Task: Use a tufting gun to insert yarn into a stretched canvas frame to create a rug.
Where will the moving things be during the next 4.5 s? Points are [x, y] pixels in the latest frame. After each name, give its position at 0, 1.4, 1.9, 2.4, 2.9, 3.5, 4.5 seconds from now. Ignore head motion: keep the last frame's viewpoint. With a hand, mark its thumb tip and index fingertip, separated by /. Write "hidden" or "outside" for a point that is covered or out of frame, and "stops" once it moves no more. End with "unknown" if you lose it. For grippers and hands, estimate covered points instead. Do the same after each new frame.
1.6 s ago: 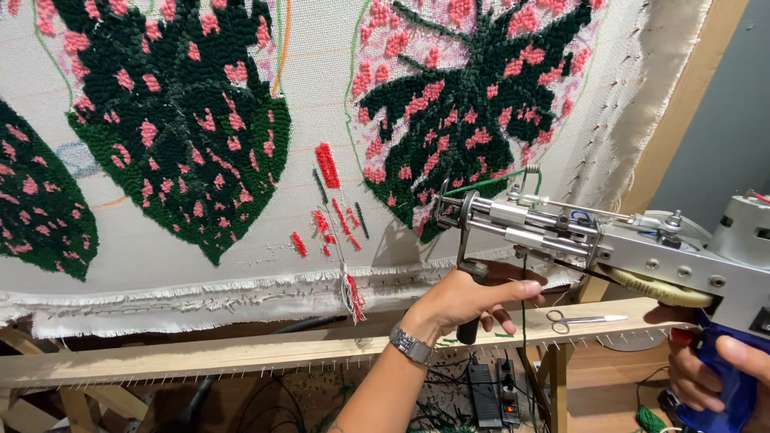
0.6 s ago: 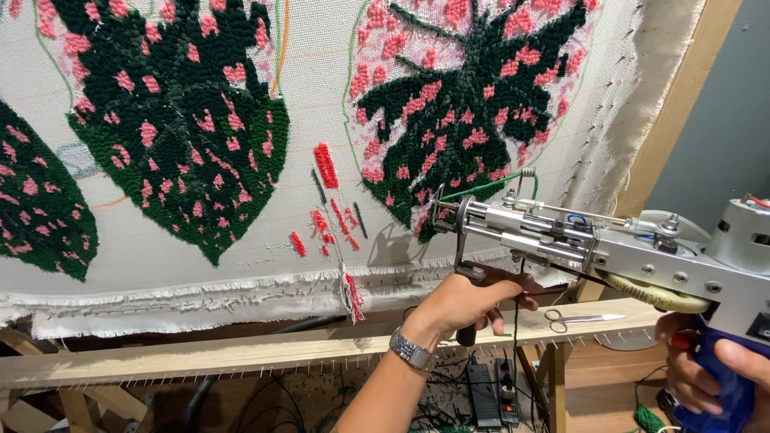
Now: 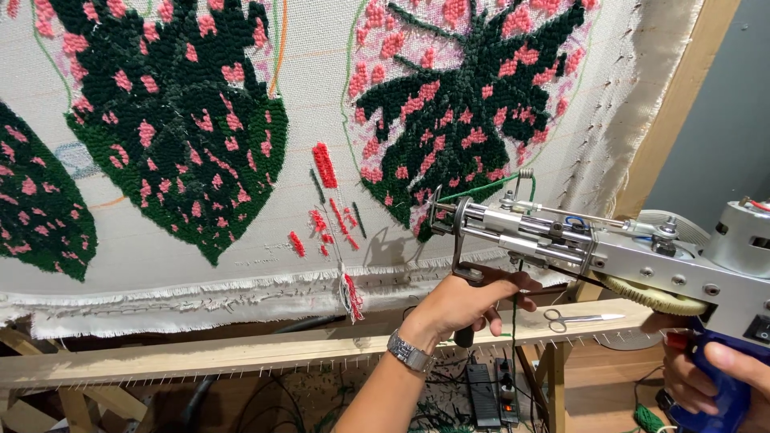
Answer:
silver and blue tufting gun: [639, 266] [606, 252] [558, 192] [348, 179] [387, 225] [408, 217] [615, 320]
green yarn strand: [519, 277] [478, 278] [450, 303] [359, 281] [342, 317] [334, 307] [482, 314]
left hand: [513, 285]/[534, 287] [485, 282]/[500, 274] [388, 245]/[405, 231] [245, 245]/[270, 239] [285, 266]/[309, 259] [314, 263]/[331, 255] [482, 306]/[477, 324]
right hand: [708, 343]/[655, 333] [744, 342]/[657, 322] [489, 384]/[507, 395] [687, 313]/[686, 318] outside [533, 299]/[485, 249] [649, 396]/[650, 385]

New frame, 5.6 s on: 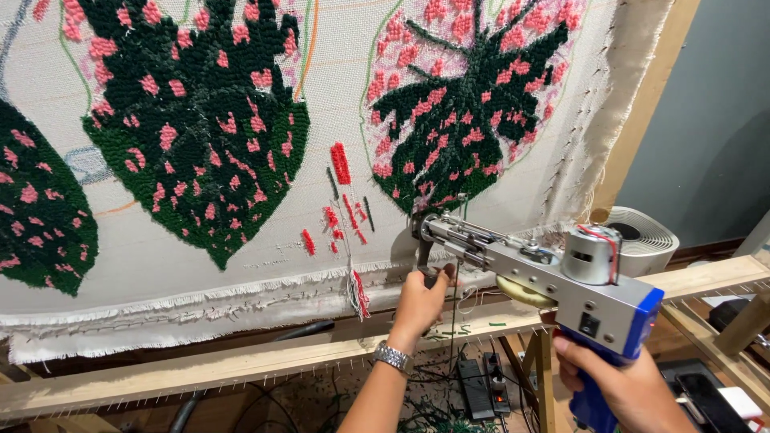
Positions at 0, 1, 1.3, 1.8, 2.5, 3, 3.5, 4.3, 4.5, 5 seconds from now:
silver and blue tufting gun: [547, 284] [548, 274] [550, 265] [559, 267] [611, 263] [611, 267] [615, 269] [594, 282] [591, 282] [571, 282]
green yarn strand: [457, 283] [454, 272] [446, 271] [457, 265] [494, 276] [501, 278] [501, 279] [491, 291] [489, 291] [480, 291]
left hand: [449, 270]/[456, 279] [444, 256]/[437, 278] [443, 250]/[439, 272] [449, 244]/[447, 265] [488, 274]/[509, 268] [502, 280]/[510, 278] [504, 280]/[513, 275] [492, 298]/[497, 304] [491, 300]/[496, 301] [485, 287]/[490, 293]
right hand: [561, 341]/[563, 335] [554, 333]/[554, 331] [556, 327]/[559, 324] [567, 325]/[567, 319] [655, 348]/[639, 330] [660, 343]/[640, 329] [661, 346]/[629, 327] [633, 353]/[620, 338] [626, 354]/[616, 344] [605, 355]/[599, 340]

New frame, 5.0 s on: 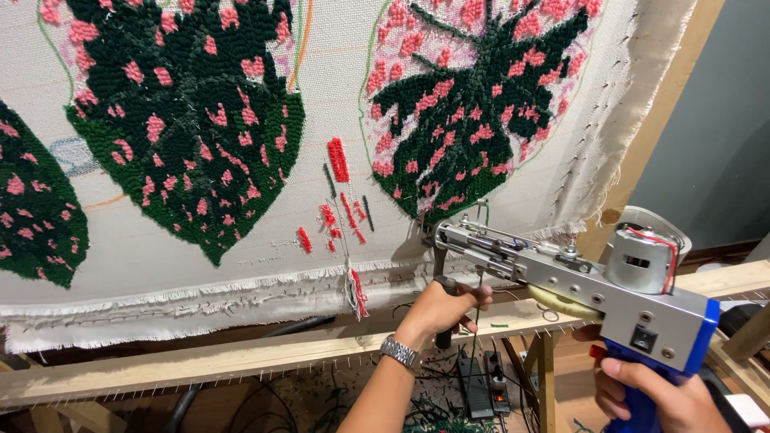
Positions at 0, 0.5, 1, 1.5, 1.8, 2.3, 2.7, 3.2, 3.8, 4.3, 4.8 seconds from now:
silver and blue tufting gun: [574, 289] [548, 288] [551, 278] [558, 265] [561, 261] [582, 256] [628, 258] [647, 261] [638, 258] [637, 261] [642, 267]
green yarn strand: [479, 295] [460, 289] [465, 278] [478, 273] [476, 269] [472, 265] [505, 268] [522, 273] [518, 272] [518, 275] [516, 281]
left hand: [484, 292]/[489, 297] [471, 275]/[467, 286] [473, 267]/[466, 277] [476, 254]/[470, 261] [475, 247]/[474, 250] [483, 252]/[478, 249] [511, 269]/[528, 265] [526, 282]/[541, 275] [524, 274]/[529, 277] [516, 285]/[529, 290] [516, 297]/[520, 302]
right hand: [607, 366]/[602, 350] [563, 363]/[554, 346] [566, 354]/[556, 337] [575, 340]/[565, 327] [578, 335]/[571, 321] [607, 338]/[598, 318] [691, 349]/[654, 332] [708, 349]/[663, 333] [698, 338]/[646, 318] [701, 340]/[643, 321] [704, 346]/[648, 323]

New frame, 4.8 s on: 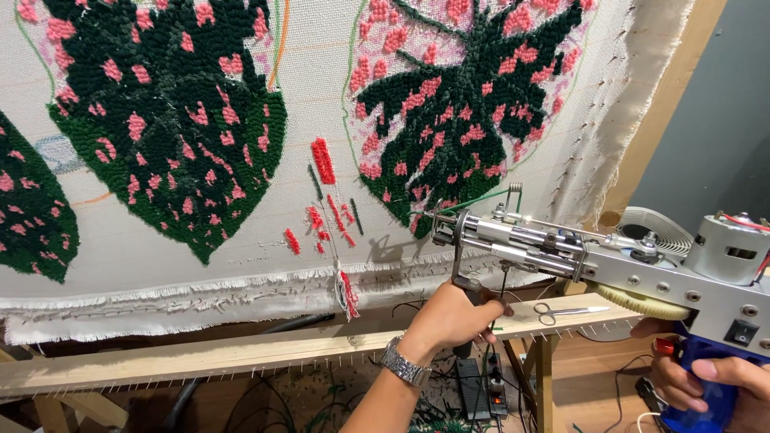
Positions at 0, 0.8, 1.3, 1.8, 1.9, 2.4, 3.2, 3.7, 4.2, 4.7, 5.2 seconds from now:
silver and blue tufting gun: [635, 278] [636, 277] [637, 278] [638, 277] [637, 277] [626, 278] [604, 284] [588, 292] [576, 295] [535, 300] [530, 304]
green yarn strand: [504, 289] [515, 286] [514, 285] [510, 285] [509, 285] [498, 286] [491, 291] [482, 296] [475, 297] [451, 296] [452, 297]
left hand: [500, 306]/[505, 310] [518, 292]/[519, 294] [509, 290]/[521, 289] [509, 293]/[518, 291] [509, 293]/[516, 292] [498, 308]/[505, 310] [494, 308]/[501, 309] [484, 310]/[495, 307] [478, 304]/[490, 302] [461, 284]/[464, 294] [451, 283]/[447, 297]
right hand: [701, 364]/[644, 337] [699, 361]/[638, 335] [699, 367]/[672, 369] [702, 365]/[644, 338] [700, 362]/[635, 329] [699, 367]/[638, 336] [675, 369]/[636, 346] [644, 378]/[624, 356] [628, 380]/[604, 354] [564, 397]/[552, 364] [555, 404]/[540, 365]

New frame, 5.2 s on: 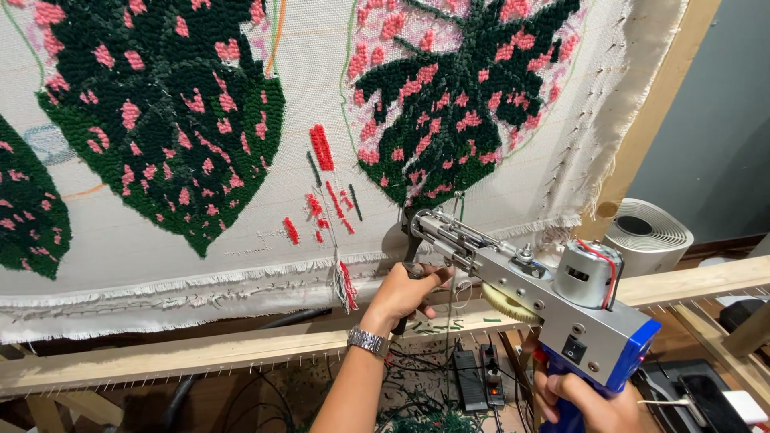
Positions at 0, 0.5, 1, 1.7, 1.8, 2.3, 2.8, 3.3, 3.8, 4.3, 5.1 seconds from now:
silver and blue tufting gun: [529, 289] [530, 287] [534, 272] [543, 261] [561, 261] [625, 267] [665, 247] [661, 243] [663, 238] [671, 249] [656, 256]
green yarn strand: [452, 284] [453, 282] [460, 270] [468, 253] [480, 258] [520, 267] [548, 261] [554, 255] [555, 254] [554, 260] [541, 264]
left hand: [451, 270]/[447, 285] [440, 264]/[446, 263] [443, 247]/[447, 255] [443, 235]/[452, 235] [453, 244]/[461, 239] [511, 278]/[523, 273] [540, 275]/[541, 282] [417, 223]/[404, 218] [406, 229]/[399, 232] [401, 204]/[392, 200] [388, 210]/[392, 213]
right hand: [555, 384]/[540, 347] [555, 382]/[536, 343] [564, 371]/[548, 330] [575, 358]/[555, 321] [598, 360]/[578, 328] [700, 373]/[645, 330] [742, 342]/[683, 331] [741, 325]/[673, 305] [737, 327]/[673, 301] [746, 337]/[678, 311] [737, 353]/[664, 317]

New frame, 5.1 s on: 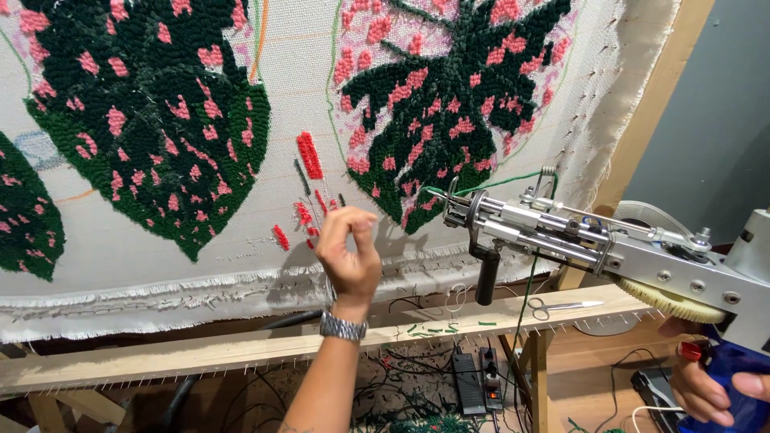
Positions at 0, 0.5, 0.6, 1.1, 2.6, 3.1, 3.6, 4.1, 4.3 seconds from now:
silver and blue tufting gun: [650, 268] [648, 273] [646, 272] [651, 278] hidden hidden hidden [619, 278] [603, 277]
green yarn strand: [532, 274] [524, 277] [520, 278] [523, 284] [514, 298] [518, 299] [508, 293] [500, 289] [489, 290]
left hand: [368, 219]/[374, 222] [408, 217]/[421, 212] [396, 211]/[409, 209] [399, 221]/[407, 203] [395, 233]/[410, 223] [396, 231]/[400, 227] [433, 283]/[447, 260] [492, 301]/[493, 274] [485, 301]/[491, 284]
right hand: [732, 372]/[658, 332] [731, 366]/[653, 337] [715, 370]/[693, 388] [735, 374]/[652, 337] unknown

